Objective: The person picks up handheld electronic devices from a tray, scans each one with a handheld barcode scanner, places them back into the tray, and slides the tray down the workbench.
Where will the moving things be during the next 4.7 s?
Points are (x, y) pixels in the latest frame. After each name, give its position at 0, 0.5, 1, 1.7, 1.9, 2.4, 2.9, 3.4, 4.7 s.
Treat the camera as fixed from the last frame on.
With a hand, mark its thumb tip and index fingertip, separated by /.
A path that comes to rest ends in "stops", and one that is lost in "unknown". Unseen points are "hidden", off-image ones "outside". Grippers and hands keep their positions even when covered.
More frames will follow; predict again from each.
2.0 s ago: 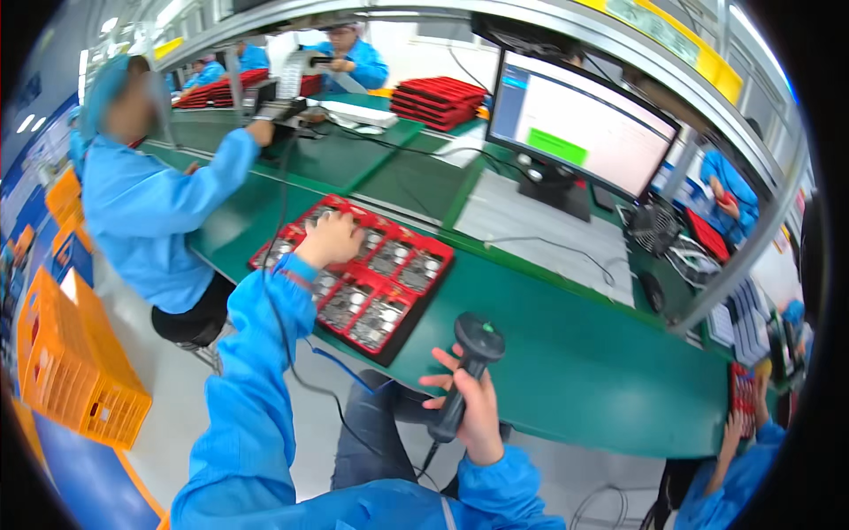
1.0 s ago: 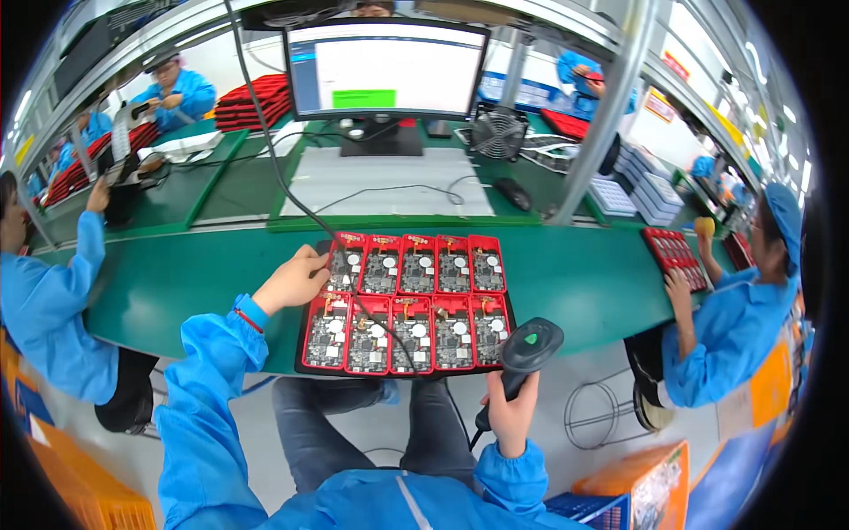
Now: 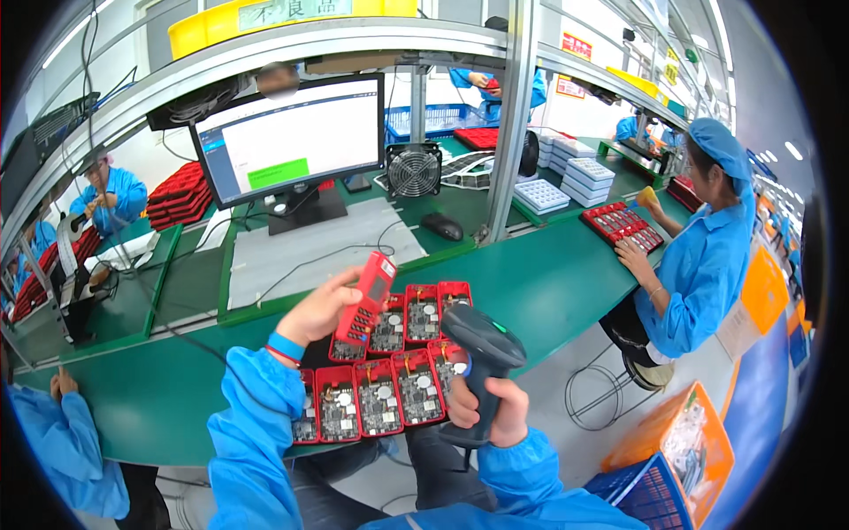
black barcode scanner: (480, 360) (415, 324) (369, 344) (424, 360) (423, 352) (433, 341) (433, 329) (431, 330) (440, 357)
red handheld device: (366, 299) (371, 286) (369, 280) (305, 328) (303, 318) stops
red handheld device: (348, 346) (348, 346) (348, 346) (348, 346) (337, 324) (345, 306) (370, 308) (365, 302) (346, 312)
left hand: (361, 292)/(378, 271) (358, 268)/(371, 266) (353, 263)/(338, 270) (355, 331)/(334, 299) (356, 340)/(338, 300) (356, 327)/(343, 296) (371, 309)/(393, 285) (362, 296)/(386, 279) (364, 320)/(348, 297)
right hand: (496, 375)/(453, 355) (412, 360)/(394, 325) (362, 385)/(382, 347) (403, 394)/(411, 362) (421, 375)/(406, 359) (443, 347)/(415, 335) (444, 339)/(415, 334) (441, 346)/(413, 337) (427, 403)/(428, 363)

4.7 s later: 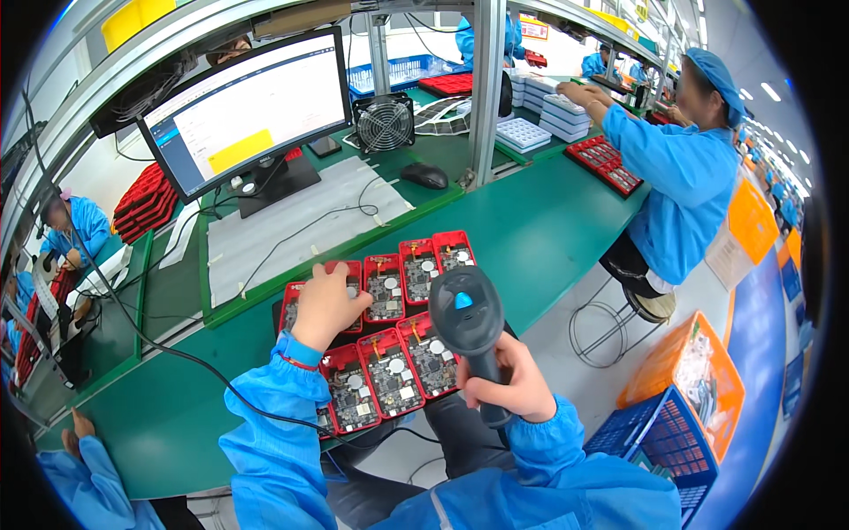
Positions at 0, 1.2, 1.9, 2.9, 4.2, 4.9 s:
black barcode scanner: (471, 331) (537, 290) (476, 334) (560, 320) (539, 303) (522, 308)
red handheld device: (383, 289) (440, 264) (427, 261) (405, 283) (384, 281) (384, 281)
red handheld device: (419, 272) (419, 272) (419, 272) (419, 272) (427, 248) (447, 253)
left hand: (366, 298)/(343, 274) (450, 243)/(443, 235) (440, 245)/(394, 254) (470, 288)/(443, 245) (471, 222)/(428, 227) (495, 227)/(456, 240)
right hand: (466, 388)/(458, 340) (549, 299)/(508, 292) (478, 384)/(487, 338) (554, 364)/(542, 328) (532, 351)/(534, 312) (522, 348)/(529, 318)

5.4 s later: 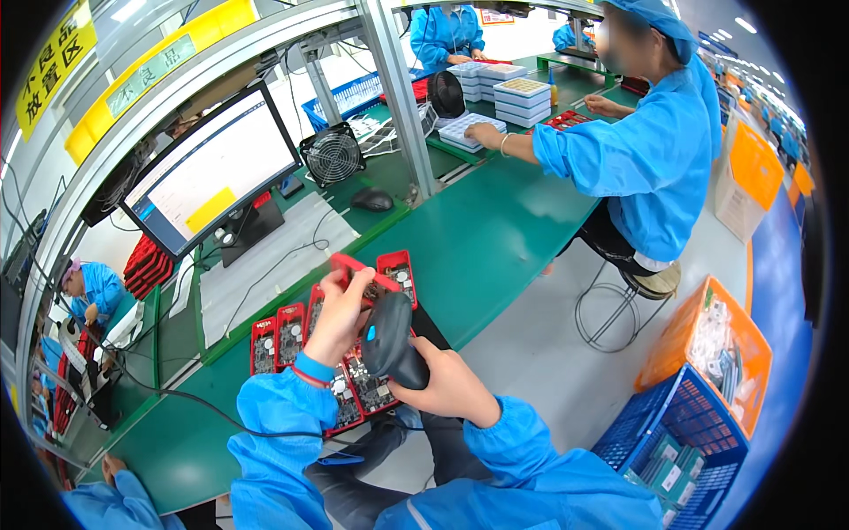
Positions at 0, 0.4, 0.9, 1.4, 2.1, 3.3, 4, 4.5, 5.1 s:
black barcode scanner: (393, 342) (476, 324) (488, 320) (495, 311) (429, 336) (440, 376) (344, 438) (294, 430) (287, 455)
red handheld device: (365, 276) (358, 295) (350, 292) stops
red handheld device: (397, 276) (397, 276) (429, 259) (413, 279) (378, 273) stops
red handheld device: hidden hidden (281, 385) hidden hidden (260, 423) (248, 413) (248, 430) (245, 404)
left hand: (369, 269)/(347, 268) (395, 281)/(363, 265) (439, 281)/(428, 233) (422, 281)/(432, 253) (380, 254)/(355, 262) (291, 443)/(253, 389) (263, 432)/(243, 402) (243, 438)/(243, 399) (234, 408)/(228, 401)
right hand: (394, 386)/(405, 350) (456, 358)/(456, 339) (476, 349)/(461, 319) (500, 323)/(475, 317) (423, 383)/(429, 348) (414, 405)/(427, 381) (355, 469)/(332, 447) (301, 452)/(287, 445) (303, 487)/(299, 450)

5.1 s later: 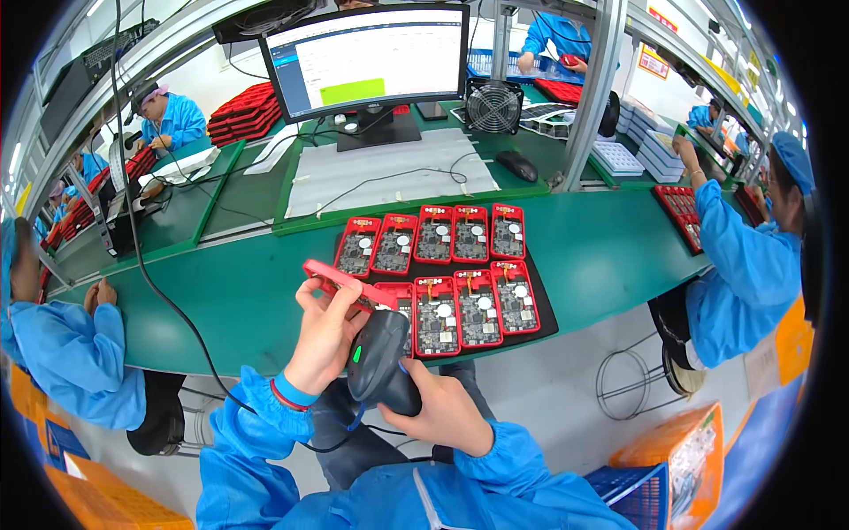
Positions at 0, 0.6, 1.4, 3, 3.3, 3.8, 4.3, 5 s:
black barcode scanner: (382, 363) (411, 382) (507, 351) (443, 358) (442, 361) (553, 348) (567, 336) (493, 365)
red handheld device: (349, 286) (342, 313) (333, 312) stops
red handheld device: (395, 302) (395, 302) (415, 310) (411, 274) (400, 282) (381, 304) (372, 304) (372, 304)
red handheld device: (435, 317) (435, 317) (435, 317) (435, 317) (435, 317) (435, 317) (503, 287) (475, 276)
left hand: (352, 283)/(328, 274) (368, 324)/(355, 289) (422, 347)/(416, 291) (436, 272)/(397, 263) (432, 282)/(398, 269) (478, 347)/(465, 285) (490, 313)/(488, 264) (484, 275)/(440, 260)
right hand: (383, 408)/(400, 362) (418, 434)/(423, 381) (495, 399)/(494, 360) (438, 410)/(458, 362) (442, 415)/(456, 367) (583, 389)/(521, 360) (567, 352)/(542, 340) (489, 418)/(500, 375)

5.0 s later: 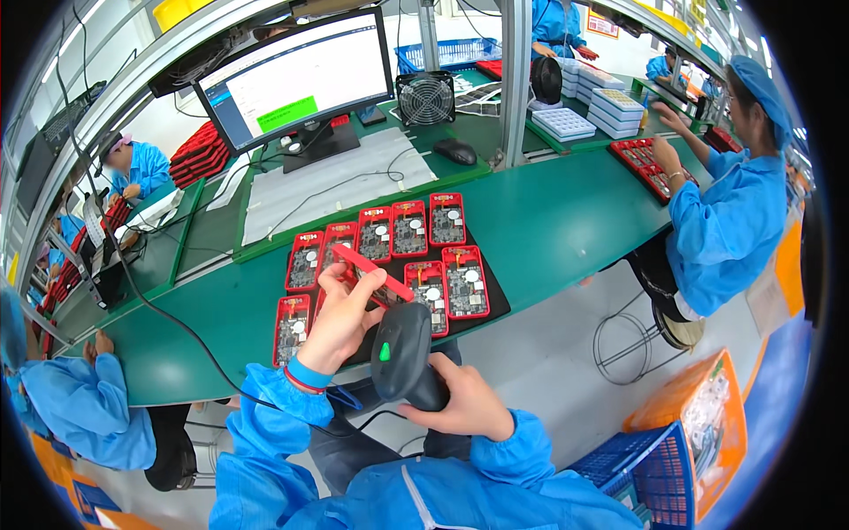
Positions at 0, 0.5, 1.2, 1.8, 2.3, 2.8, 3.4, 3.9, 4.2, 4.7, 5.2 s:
black barcode scanner: (406, 358) (435, 356) (524, 310) (513, 313) (503, 330) (470, 340) (484, 341) (478, 338) (533, 332) (580, 306) (570, 313)
red handheld device: (373, 273) (381, 298) (369, 294) stops
red handheld device: (427, 291) (427, 291) (459, 266) (456, 263) (439, 254) (454, 257) (459, 256) (467, 259) (465, 297) (463, 286) (463, 286)
red handheld device: (466, 282) (466, 282) (466, 282) (466, 282) (466, 282) (466, 282) (466, 282) (466, 282) (466, 282) (492, 277) (475, 289)
left hand: (381, 271)/(349, 262) (397, 309)/(374, 272) (460, 288)/(451, 248) (442, 259)/(444, 241) (428, 242)/(416, 238) (448, 257)/(422, 246) (456, 255)/(420, 245) (462, 255)/(427, 247) (477, 286)/(453, 266) (525, 292)/(521, 252) (509, 281)/(511, 255)
right hand: (408, 412)/(417, 368) (429, 412)/(432, 369) (530, 326)/(500, 308) (520, 354)/(491, 320) (493, 388)/(484, 343) (474, 396)/(477, 349) (481, 393)/(491, 347) (476, 387)/(493, 345) (526, 377)/(525, 339) (588, 321)/(561, 299) (570, 334)/(545, 315)

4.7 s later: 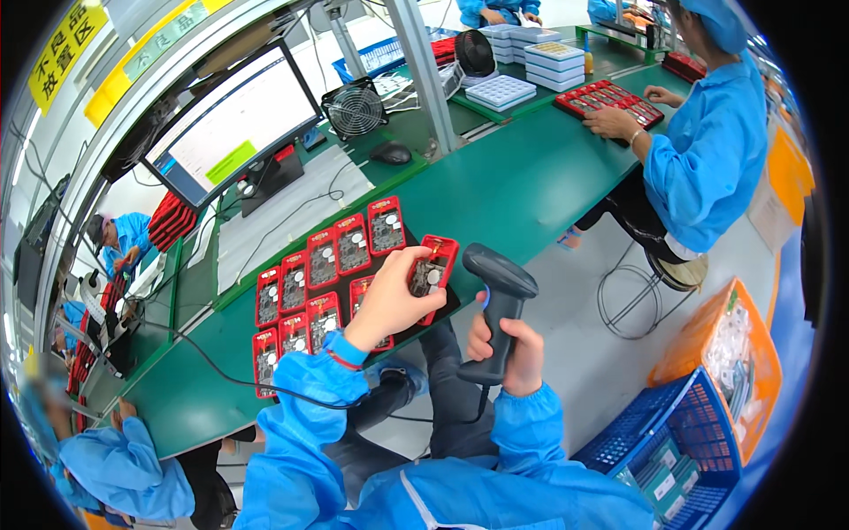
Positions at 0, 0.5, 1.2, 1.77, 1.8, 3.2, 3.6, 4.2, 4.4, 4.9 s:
black barcode scanner: (499, 298) (484, 310) (415, 351) (391, 312) (387, 313) (352, 250) (266, 228) (277, 231) stops
black tray: (337, 286) (337, 286) (337, 286) (327, 291) (328, 291) (515, 165) stops
red handheld device: (268, 297) (268, 297) (268, 297) (263, 299) (264, 299) (466, 168) stops
red handheld device: (293, 282) (293, 282) (293, 282) (290, 283) (291, 283) (484, 154) (484, 154) (484, 154) (484, 154) hidden
red handheld device: (322, 258) (322, 258) (322, 258) (318, 261) (318, 260) (498, 140) (498, 140) (498, 140) (498, 140) hidden
red handheld device: (352, 245) (352, 245) (352, 245) (347, 245) (349, 246) (513, 129) (513, 129) (513, 129) (513, 129) hidden
red handheld device: (386, 225) (386, 225) (386, 225) (381, 226) (383, 226) (520, 121) (520, 121) (520, 121) (520, 121) hidden
red handheld device: (265, 362) (265, 362) (265, 362) (260, 366) (261, 366) (525, 213) (525, 213) (525, 213) (525, 213) hidden
red handheld device: (293, 337) (293, 337) (293, 337) (290, 353) (290, 353) (503, 200) (503, 200) hidden hidden hidden
red handheld device: (325, 322) (325, 322) (325, 322) (316, 336) (316, 336) (518, 183) (518, 183) hidden hidden hidden
red handheld device: (363, 299) (363, 299) (363, 299) (328, 331) (329, 331) (499, 169) (499, 169) (499, 169) (499, 169) hidden
red handheld device: (430, 276) (405, 294) (396, 264) (380, 306) (380, 307) (546, 152) (546, 152) (546, 152) (546, 152) hidden
left hand: (437, 294)/(426, 252) (399, 292)/(409, 260) (400, 279)/(375, 260) (237, 360)/(224, 347) (237, 359)/(225, 347) (371, 187)/(373, 183) (276, 224)/(287, 217) (279, 227)/(281, 228) (286, 225)/(288, 224) (288, 226)/(287, 229)
right hand: (507, 316)/(479, 294) (484, 334)/(458, 316) (423, 402)/(432, 355) (384, 349)/(402, 312) (378, 350)/(398, 314) (359, 268)/(361, 249) (252, 239)/(253, 241) (263, 239)/(262, 245) (270, 236)/(271, 242) (274, 236)/(276, 243)

